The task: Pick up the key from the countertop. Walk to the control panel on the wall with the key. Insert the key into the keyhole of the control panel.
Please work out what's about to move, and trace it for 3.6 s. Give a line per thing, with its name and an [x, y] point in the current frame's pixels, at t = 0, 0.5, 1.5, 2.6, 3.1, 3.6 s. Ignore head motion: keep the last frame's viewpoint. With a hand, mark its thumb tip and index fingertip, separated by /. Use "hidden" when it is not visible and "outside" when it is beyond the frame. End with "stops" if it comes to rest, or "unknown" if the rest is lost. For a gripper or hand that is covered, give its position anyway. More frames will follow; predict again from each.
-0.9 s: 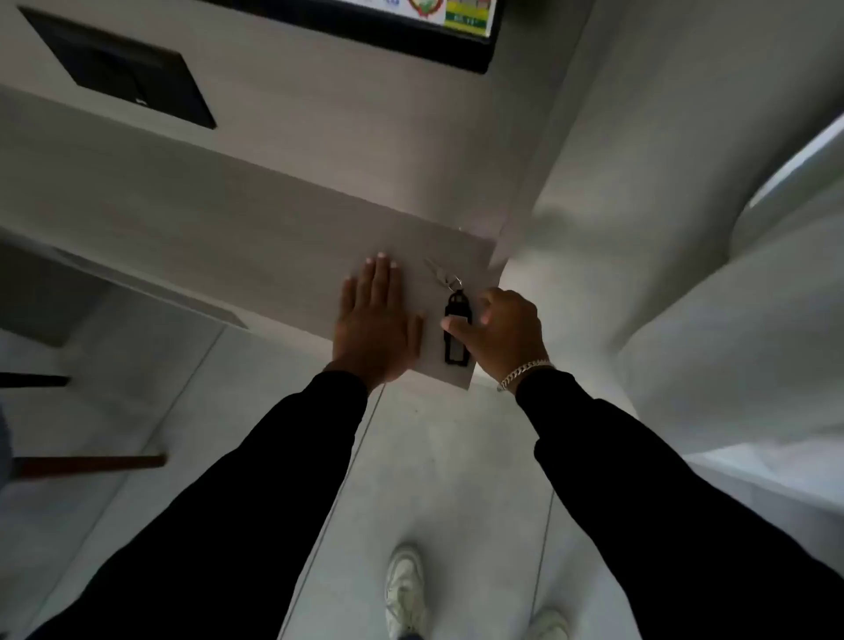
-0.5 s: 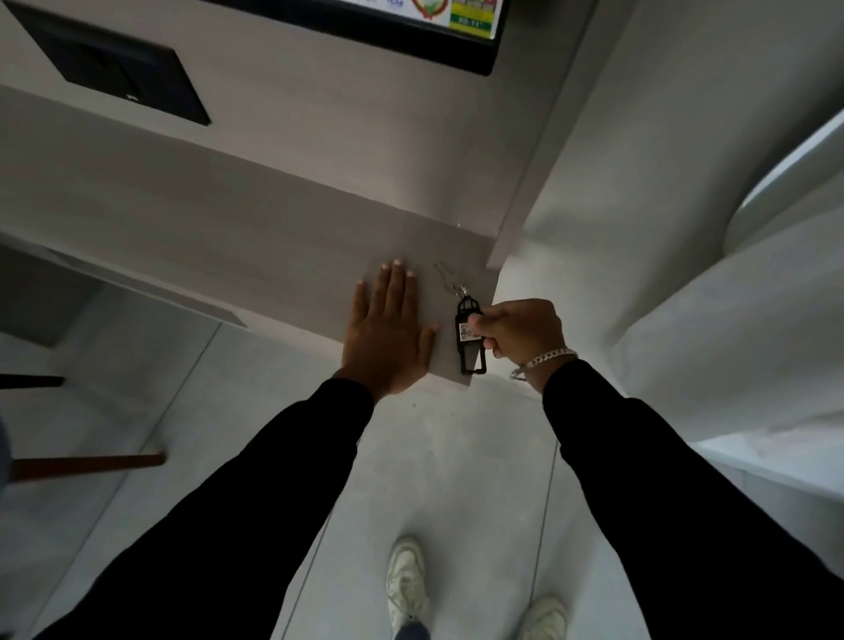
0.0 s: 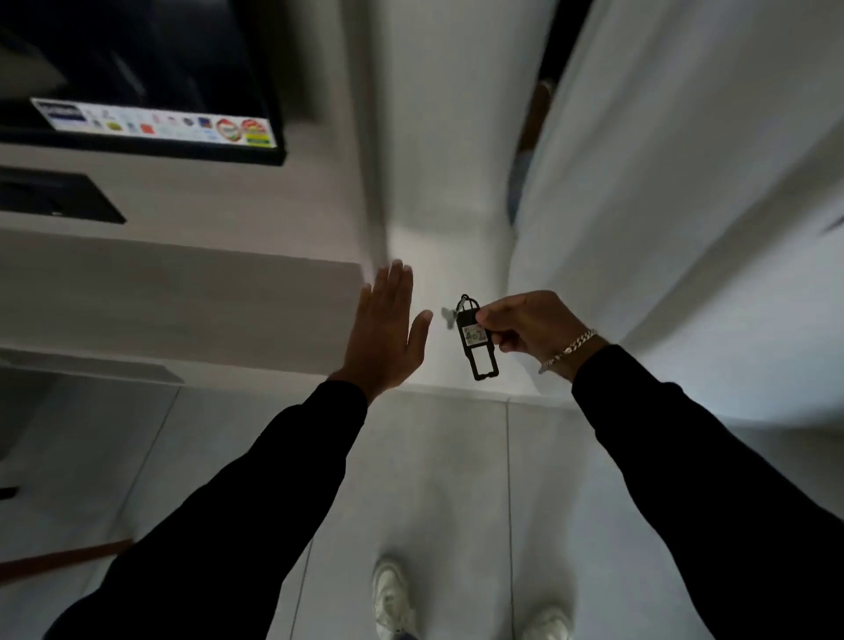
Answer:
key with black key tag: [472, 331] outside outside outside outside outside
left hand: [423, 312]/[402, 271] outside outside outside outside outside
right hand: [479, 321]/[480, 323] outside outside outside outside outside

